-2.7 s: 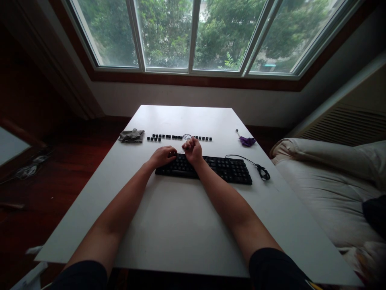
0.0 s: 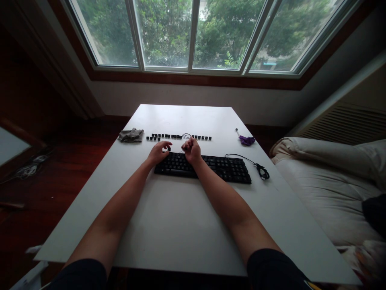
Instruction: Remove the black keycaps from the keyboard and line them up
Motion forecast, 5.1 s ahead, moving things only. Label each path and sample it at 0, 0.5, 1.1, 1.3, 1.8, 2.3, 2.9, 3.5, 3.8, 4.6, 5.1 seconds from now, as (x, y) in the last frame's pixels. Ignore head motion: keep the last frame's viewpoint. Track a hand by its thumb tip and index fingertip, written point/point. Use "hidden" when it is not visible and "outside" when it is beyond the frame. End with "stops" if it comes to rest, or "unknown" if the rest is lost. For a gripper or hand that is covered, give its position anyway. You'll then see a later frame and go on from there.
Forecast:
wire keycap puller: (188, 145) (187, 145) (188, 146) (188, 146) (187, 146) (188, 146) (184, 144) (178, 144) (180, 144) stops
black keycap: (168, 148) (162, 138) stops
left hand: (167, 152)/(172, 145) (161, 140)/(164, 136) (163, 140)/(166, 137) (163, 140)/(166, 137) (163, 140)/(166, 137) (169, 146)/(171, 145) (172, 152)/(175, 151) stops
right hand: (192, 135)/(192, 145) (194, 135)/(192, 145) (194, 134)/(191, 145) (194, 134)/(191, 145) (194, 134)/(190, 145) (195, 134)/(190, 143) (184, 133)/(183, 140) (178, 138)/(177, 138) (176, 141)/(177, 141) (178, 155)/(178, 154) (179, 145)/(181, 150)

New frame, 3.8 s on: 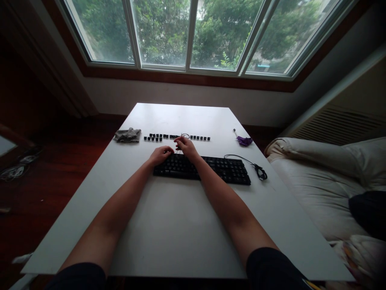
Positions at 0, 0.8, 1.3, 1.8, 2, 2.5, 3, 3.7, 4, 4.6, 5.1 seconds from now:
right hand: (175, 142)/(176, 141) (178, 157)/(178, 155) (178, 146)/(181, 150) (180, 144)/(183, 149) (179, 146)/(182, 151) (180, 154)/(181, 153) (181, 155)/(180, 154) (182, 151)/(181, 152) (181, 153)/(180, 153) (183, 156)/(179, 157) (182, 148)/(181, 148)

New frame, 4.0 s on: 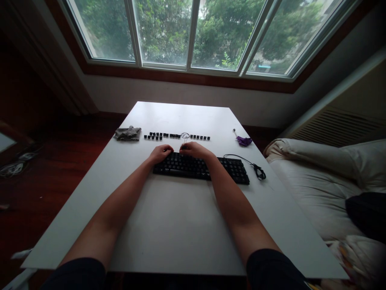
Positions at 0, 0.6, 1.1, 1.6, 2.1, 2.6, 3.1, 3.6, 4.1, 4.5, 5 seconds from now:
wire keycap puller: (185, 147) (184, 148) (185, 143) (185, 142) (183, 142) (182, 142) (184, 141) (192, 137) (187, 140) (186, 141) (184, 141)
right hand: (181, 152)/(180, 152) (183, 155)/(179, 156) (182, 147)/(181, 147) (180, 144)/(181, 144) (178, 146)/(179, 145) (177, 144)/(178, 144) (180, 142)/(180, 142) (189, 135)/(189, 139) (182, 141)/(182, 143) (181, 142)/(180, 144) (178, 142)/(179, 146)

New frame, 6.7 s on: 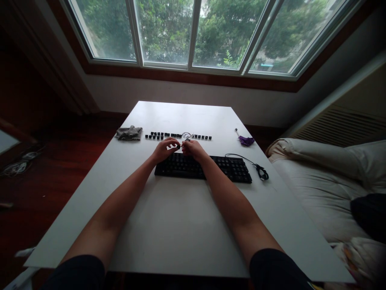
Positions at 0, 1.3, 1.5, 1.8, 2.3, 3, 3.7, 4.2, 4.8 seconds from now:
wire keycap puller: (186, 143) (196, 174) (196, 174) (196, 174) (199, 172) stops
black keycap: (177, 146) (164, 136) stops
black keycap: (189, 151) (189, 151) (189, 151) (189, 151) (189, 151) (189, 148) (185, 146) (176, 137) (170, 136)
left hand: (179, 149)/(181, 145) (166, 137)/(167, 136) (167, 138)/(168, 136) (167, 138)/(169, 136) (184, 146)/(187, 145) (187, 150)/(188, 148) (184, 149)/(187, 145) (176, 141)/(178, 139) (171, 138)/(172, 137)
right hand: (182, 143)/(183, 146) (189, 174)/(187, 175) (190, 174)/(188, 174) (190, 174)/(188, 174) (193, 171)/(191, 173) stops

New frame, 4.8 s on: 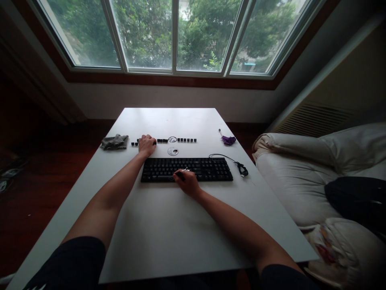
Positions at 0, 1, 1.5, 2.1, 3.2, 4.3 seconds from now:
wire keycap puller: (181, 176) (181, 174) (174, 168) (174, 158) (173, 147) (170, 151)
left hand: (156, 145)/(157, 143) (158, 146)/(159, 145) (160, 158)/(160, 154) (160, 162)/(157, 154) (167, 174)/(169, 161) (168, 174)/(170, 161)
right hand: (175, 176)/(174, 177) (174, 174)/(173, 176) (168, 172)/(169, 176) (171, 161)/(167, 162) (170, 146)/(170, 144) (168, 153)/(167, 152)

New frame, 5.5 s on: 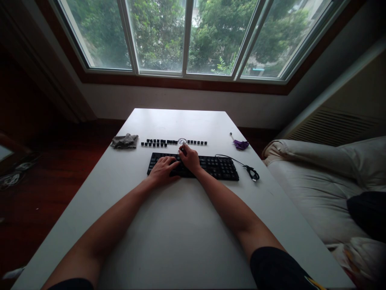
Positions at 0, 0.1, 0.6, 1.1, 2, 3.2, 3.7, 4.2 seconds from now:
left hand: (179, 177)/(181, 163) (179, 177)/(181, 163) (179, 177)/(181, 163) (173, 162)/(173, 158) (172, 160)/(172, 163) (176, 161)/(176, 159) (173, 160)/(173, 161) (178, 168)/(177, 163)
right hand: (180, 151)/(180, 149) (180, 151)/(180, 149) (184, 147)/(183, 148) (177, 153)/(177, 152) (177, 155)/(176, 153) (181, 150)/(180, 150) (179, 153)/(178, 152) (185, 144)/(184, 148)

